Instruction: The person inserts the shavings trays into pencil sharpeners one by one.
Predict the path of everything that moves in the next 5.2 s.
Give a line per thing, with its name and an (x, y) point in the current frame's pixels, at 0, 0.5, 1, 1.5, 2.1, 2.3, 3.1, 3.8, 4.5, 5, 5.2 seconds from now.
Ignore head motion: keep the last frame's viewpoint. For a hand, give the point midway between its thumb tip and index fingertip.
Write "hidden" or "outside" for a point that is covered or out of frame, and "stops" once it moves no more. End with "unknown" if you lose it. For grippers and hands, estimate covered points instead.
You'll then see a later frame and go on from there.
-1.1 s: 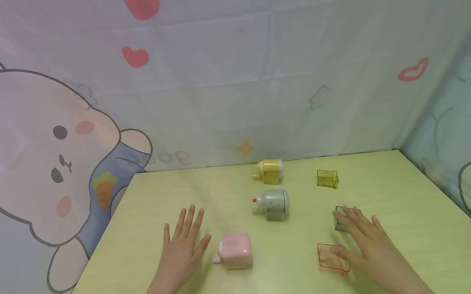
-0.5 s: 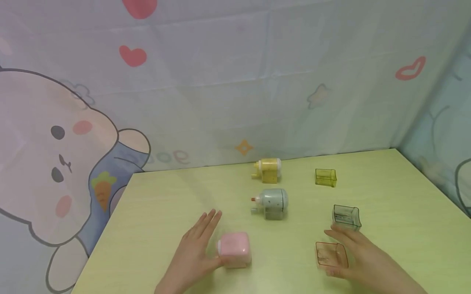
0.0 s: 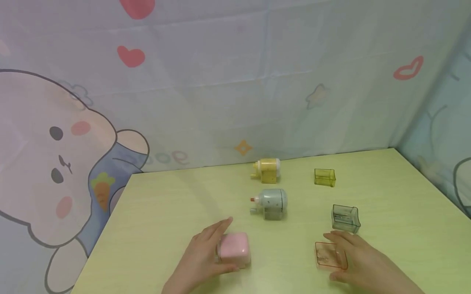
pink pencil sharpener: (235, 249) (235, 249) (235, 248) (235, 248) (237, 248) (240, 249) (247, 248) (254, 248) (260, 249) (265, 248) (268, 248)
clear pink shavings tray: (330, 256) (330, 255) (329, 256) (328, 256) (323, 255) (322, 255) (319, 255) (315, 255) (313, 255) (310, 255) (309, 255)
left hand: (241, 235) (241, 239) (241, 240) (241, 242) (243, 242) (245, 242) (251, 242) (258, 242) (264, 241) (267, 241) (268, 241)
right hand: (326, 247) (333, 256) (335, 257) (334, 257) (327, 255) (324, 251) (322, 250) (318, 251) (317, 251) (314, 250) (313, 250)

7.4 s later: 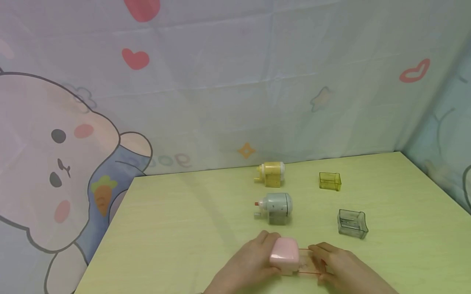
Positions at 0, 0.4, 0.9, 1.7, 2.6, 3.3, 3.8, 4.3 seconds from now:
right hand: (312, 255) (311, 255) (310, 255) (304, 254) (301, 252) stops

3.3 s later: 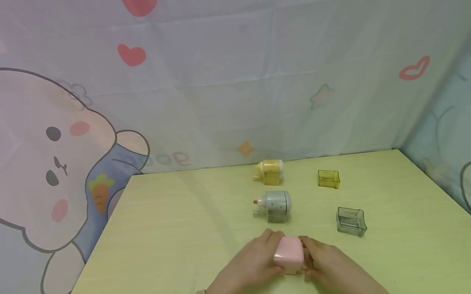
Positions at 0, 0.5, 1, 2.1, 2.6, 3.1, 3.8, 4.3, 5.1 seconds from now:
right hand: (300, 251) (299, 252) (298, 252) (296, 253) (296, 253) (295, 252) (292, 249) (292, 250) (289, 245)

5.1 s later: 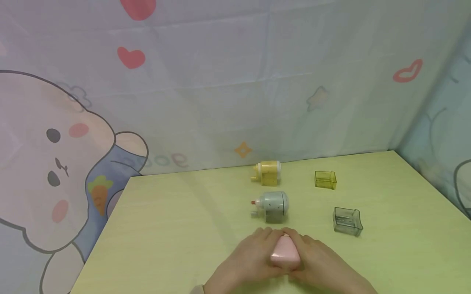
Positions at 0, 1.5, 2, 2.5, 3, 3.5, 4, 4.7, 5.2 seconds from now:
left hand: (289, 243) (287, 220) (282, 205) (279, 202) (278, 199) (280, 198) stops
right hand: (287, 244) (305, 227) (309, 222) (321, 217) (332, 213) (337, 210) (341, 210) (348, 213) (348, 215)

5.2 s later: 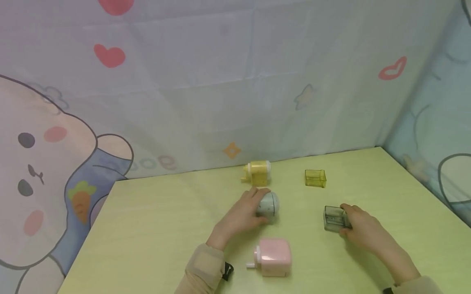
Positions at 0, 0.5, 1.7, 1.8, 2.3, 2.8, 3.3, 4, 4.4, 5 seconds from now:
gray-blue pencil sharpener: (269, 206) (269, 206) (269, 205) (268, 205) (268, 205) (268, 206) (275, 207) (279, 207) stops
clear gray shavings tray: (336, 219) (336, 219) (320, 215) (318, 215) (312, 214) (308, 214) (304, 214) (302, 214) stops
left hand: (273, 201) (273, 201) (272, 201) (272, 201) (273, 201) (272, 201) (278, 202) (283, 203) stops
right hand: (338, 213) (338, 213) (323, 209) (321, 209) (316, 208) (313, 208) (310, 208) (308, 208) stops

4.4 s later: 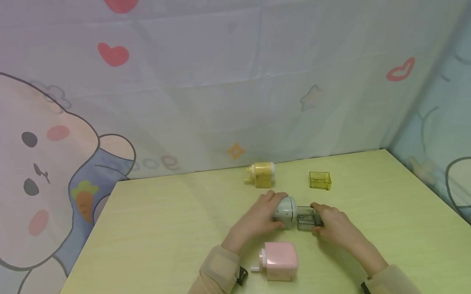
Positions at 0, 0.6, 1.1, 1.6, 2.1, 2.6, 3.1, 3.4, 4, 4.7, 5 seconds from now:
right hand: (311, 211) (310, 211) (308, 210) (306, 210) (306, 211) (305, 211) (305, 209) (304, 208) stops

